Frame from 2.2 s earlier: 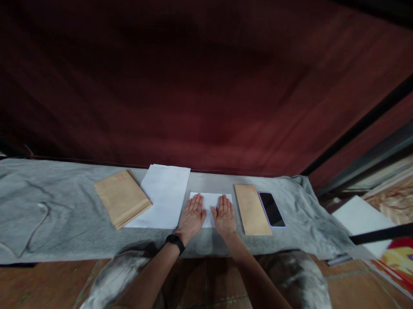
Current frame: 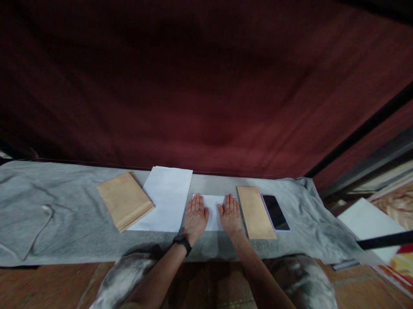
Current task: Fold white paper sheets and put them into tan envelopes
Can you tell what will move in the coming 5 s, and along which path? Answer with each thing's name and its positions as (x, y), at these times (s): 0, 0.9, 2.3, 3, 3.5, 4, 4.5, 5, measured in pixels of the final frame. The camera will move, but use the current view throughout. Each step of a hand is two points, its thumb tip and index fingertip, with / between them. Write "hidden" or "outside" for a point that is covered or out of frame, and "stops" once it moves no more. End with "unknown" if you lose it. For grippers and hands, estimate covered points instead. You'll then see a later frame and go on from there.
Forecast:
folded white paper sheet: (214, 212) (214, 212) (214, 213) (214, 212) (215, 213) (217, 215) (224, 201) (217, 213)
left hand: (206, 210)/(202, 197) (212, 217)/(209, 203) (215, 236)/(218, 220) (217, 235)/(215, 217) (206, 223)/(201, 209) (201, 215)/(200, 204) (205, 204)/(205, 200) (200, 213)/(198, 195)
right hand: (220, 207)/(228, 197) (220, 225)/(226, 212) (214, 214)/(213, 204) (221, 221)/(226, 208) (224, 237)/(233, 222) (213, 237)/(216, 221) (232, 210)/(226, 201) (231, 228)/(222, 231)

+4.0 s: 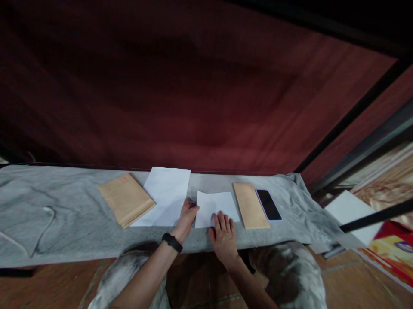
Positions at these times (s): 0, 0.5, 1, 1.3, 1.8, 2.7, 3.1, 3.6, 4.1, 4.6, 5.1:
folded white paper sheet: (216, 209) (221, 195) (215, 207) stops
left hand: (201, 209)/(199, 200) (204, 198)/(204, 196) (199, 208)/(197, 192) (198, 208)/(200, 195) (214, 215)/(214, 202) (213, 212)/(214, 201) (209, 207)/(204, 195) (212, 211)/(212, 201) (208, 210)/(212, 200) (207, 205)/(206, 195) (208, 207)/(208, 196)
right hand: (212, 229)/(214, 215) (228, 201)/(223, 195) (229, 219)/(220, 223) (225, 218)/(221, 217) (214, 204)/(214, 195) (215, 205)/(214, 196) (218, 207)/(223, 196) (219, 207)/(222, 196) (215, 206)/(214, 196) (218, 206)/(223, 195) (219, 205)/(221, 195)

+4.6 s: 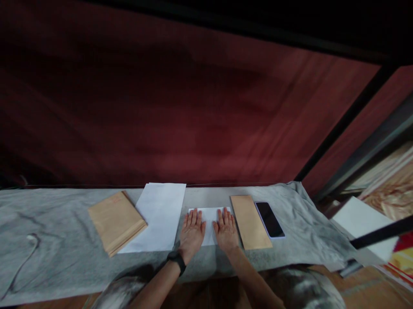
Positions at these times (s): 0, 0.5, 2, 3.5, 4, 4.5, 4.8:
left hand: (204, 224)/(202, 212) (204, 225)/(204, 213) (205, 239)/(198, 221) (196, 241)/(204, 237) (190, 213)/(189, 207) unknown
right hand: (216, 223)/(220, 211) (216, 223)/(218, 211) (219, 238)/(225, 222) (224, 244)/(223, 231) (235, 214)/(235, 218) (230, 215)/(228, 208) (228, 223)/(226, 211)

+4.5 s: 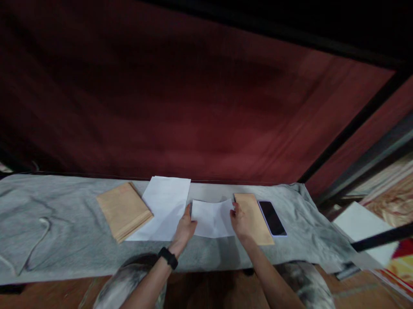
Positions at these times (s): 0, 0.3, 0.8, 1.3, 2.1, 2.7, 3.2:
right hand: (233, 211)/(231, 204) (231, 218)/(230, 207) (217, 221)/(218, 210) (217, 221)/(219, 209) (215, 216)/(216, 206) (220, 217)/(229, 206) (212, 221)/(214, 210)

